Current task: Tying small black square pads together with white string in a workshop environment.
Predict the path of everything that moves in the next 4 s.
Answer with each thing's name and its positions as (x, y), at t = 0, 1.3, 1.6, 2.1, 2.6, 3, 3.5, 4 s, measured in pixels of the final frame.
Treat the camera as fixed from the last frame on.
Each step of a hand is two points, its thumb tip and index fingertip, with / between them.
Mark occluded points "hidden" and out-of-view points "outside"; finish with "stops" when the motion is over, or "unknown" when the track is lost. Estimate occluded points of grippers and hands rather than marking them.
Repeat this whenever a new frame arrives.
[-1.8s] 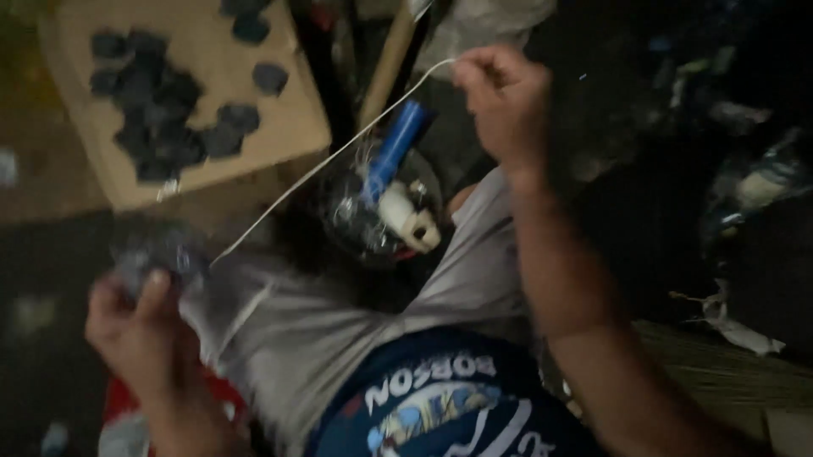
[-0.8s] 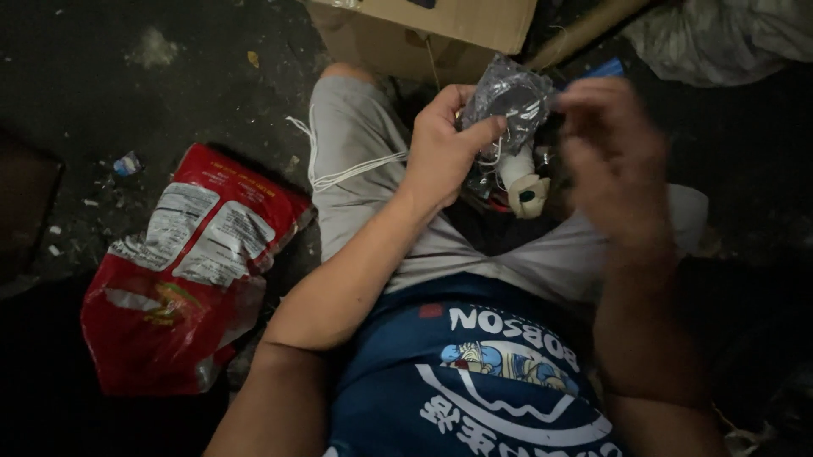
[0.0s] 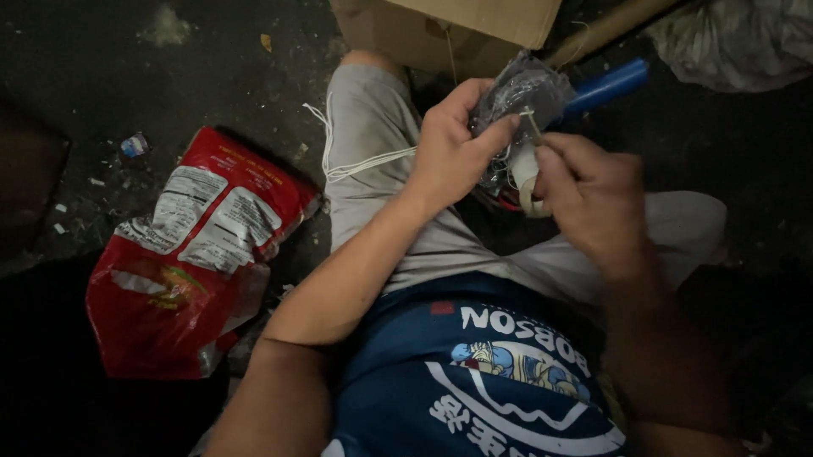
black square pad stack in clear plastic: (525, 98) (511, 117) (511, 116) (514, 119) (514, 119) (518, 127) (522, 138) (500, 112)
white string piece: (518, 129) (507, 148) (508, 148) (509, 147) (512, 142) hidden hidden hidden
metal needle with thread: (535, 129) (518, 144) (520, 147) (519, 145) (518, 145) (518, 149) hidden hidden
left hand: (512, 118)/(512, 99) (502, 134)/(499, 124) (503, 132)/(498, 124) (503, 135)/(501, 126) (505, 137)/(503, 126) (508, 143)/(509, 122) (508, 153)/(517, 124) (487, 138)/(495, 108)
right hand: (541, 154)/(527, 144) (523, 160)/(512, 162) (526, 165)/(517, 169) (525, 161)/(515, 164) (523, 160)/(514, 164) (524, 156)/(514, 159) (528, 150)/(518, 157) (551, 188)/(543, 184)

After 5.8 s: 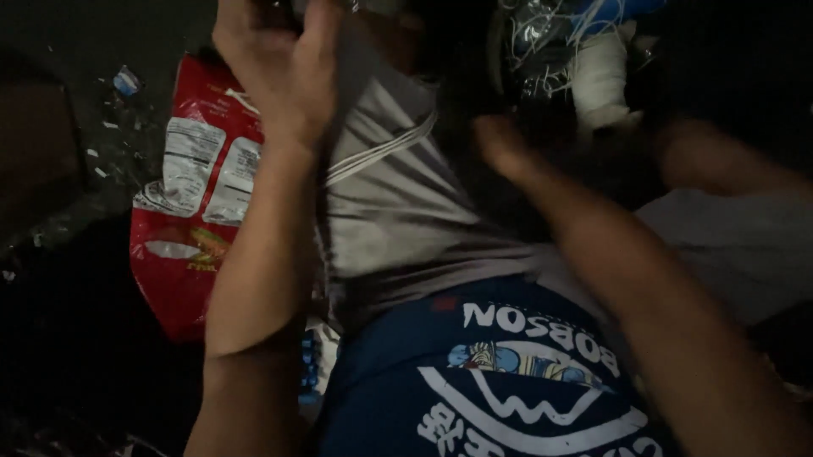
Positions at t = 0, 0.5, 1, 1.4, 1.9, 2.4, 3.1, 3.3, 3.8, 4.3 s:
black square pad stack in clear plastic: hidden (325, 11) outside outside (573, 65) (425, 36) (436, 23) (540, 27) (585, 43) (561, 37)
white string piece: hidden (387, 153) (393, 122) (492, 35) (544, 25) (612, 13) (576, 59) (547, 97) (587, 106) (551, 81)
metal needle with thread: hidden (475, 116) (455, 85) hidden hidden hidden hidden hidden hidden hidden
right hand: (481, 141)/(480, 156) (448, 129)/(444, 109) (458, 100)/(462, 101) outside (641, 55)/(637, 46) outside (695, 88)/(681, 90) (585, 88)/(576, 84) (601, 71)/(606, 67) (707, 109)/(730, 39)

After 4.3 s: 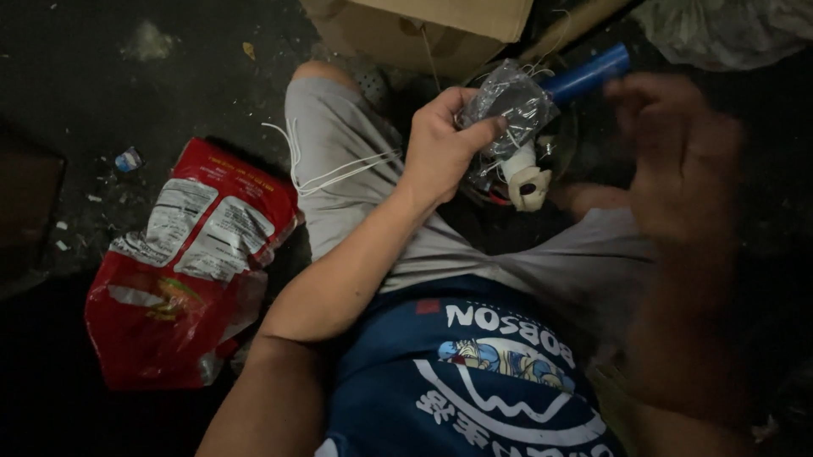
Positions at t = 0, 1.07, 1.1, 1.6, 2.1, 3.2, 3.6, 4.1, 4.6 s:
black square pad stack in clear plastic: (511, 105) (519, 122) (519, 122) (518, 124) (517, 124) (520, 133) (519, 132) (527, 182) (533, 158)
white string piece: (506, 135) (520, 139) (520, 139) (520, 144) (519, 146) (517, 149) (516, 150) (545, 168) (553, 147)
metal needle with thread: hidden (525, 151) (525, 151) (525, 154) (526, 154) (566, 132) (581, 122) (548, 149) (582, 114)
left hand: (503, 123)/(495, 108) (512, 140)/(510, 125) (512, 140)/(509, 124) (513, 140)/(509, 127) (511, 140)/(507, 124) (507, 146)/(508, 120) (509, 152)/(500, 128) (506, 159)/(538, 171) (526, 176)/(532, 164)
right hand: (605, 137)/(610, 96) (534, 179)/(521, 170) (535, 179)/(522, 170) (533, 177)/(520, 173) (533, 176)/(520, 172) (530, 167)/(517, 167) (588, 155)/(580, 137) (559, 172)/(557, 172) (571, 141)/(564, 158)

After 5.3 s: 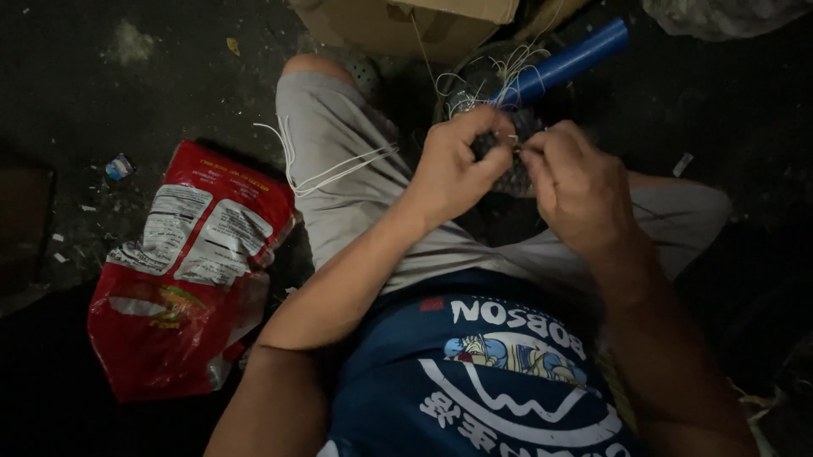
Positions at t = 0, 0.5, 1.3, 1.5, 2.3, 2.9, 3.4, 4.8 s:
black square pad stack in clear plastic: (513, 155) (512, 176) (510, 169) (509, 168) (511, 165) (511, 166) (510, 169) hidden
white string piece: (514, 142) (519, 160) (524, 150) (520, 146) (517, 142) (522, 148) (526, 148) (531, 164)
left hand: (508, 141)/(520, 128) (520, 156)/(528, 149) (520, 151)/(523, 144) (511, 143)/(517, 141) (511, 146)/(515, 136) (518, 150)/(518, 140) (520, 150)/(520, 142) (521, 170)/(525, 164)
right hand: (533, 151)/(528, 145) (530, 142)/(552, 138) (538, 140)/(534, 144) (548, 138)/(539, 136) (545, 152)/(549, 158) (545, 150)/(543, 156) (545, 142)/(537, 146) (544, 165)/(541, 163)

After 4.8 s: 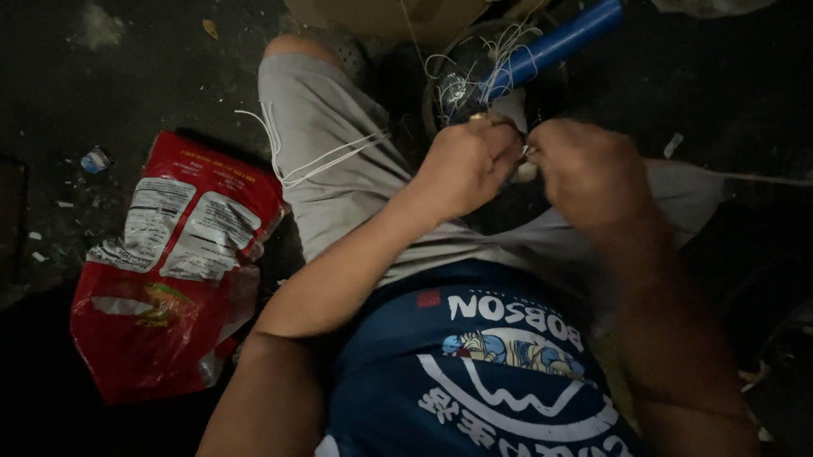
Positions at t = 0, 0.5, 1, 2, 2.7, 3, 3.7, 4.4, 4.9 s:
black square pad stack in clear plastic: hidden (504, 162) (507, 165) (508, 138) (460, 90) (461, 106) hidden hidden hidden
white string piece: (526, 151) (518, 136) (527, 142) (504, 95) (451, 85) (453, 91) hidden hidden hidden
left hand: (516, 158)/(519, 151) (508, 135)/(512, 129) (520, 149)/(521, 130) (499, 118)/(503, 102) (434, 73)/(437, 56) (429, 71)/(424, 52) outside (477, 18)/(473, 28) (485, 11)/(478, 30)
right hand: (539, 152)/(535, 151) (557, 126)/(549, 117) (535, 135)/(534, 124) (511, 149)/(515, 129) (639, 161)/(638, 163) (653, 109)/(653, 151) (559, 76)/(555, 61) outside unknown

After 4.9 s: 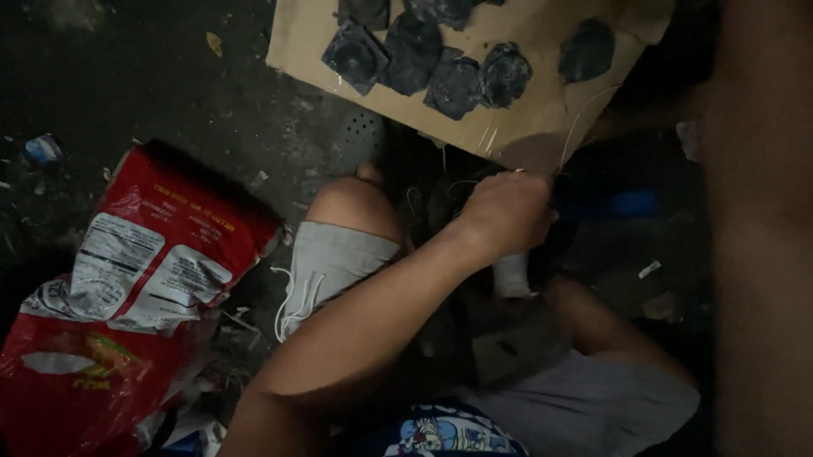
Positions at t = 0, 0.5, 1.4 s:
left hand: (542, 208)/(527, 217) (561, 195)/(545, 198) (585, 278)/(604, 249)

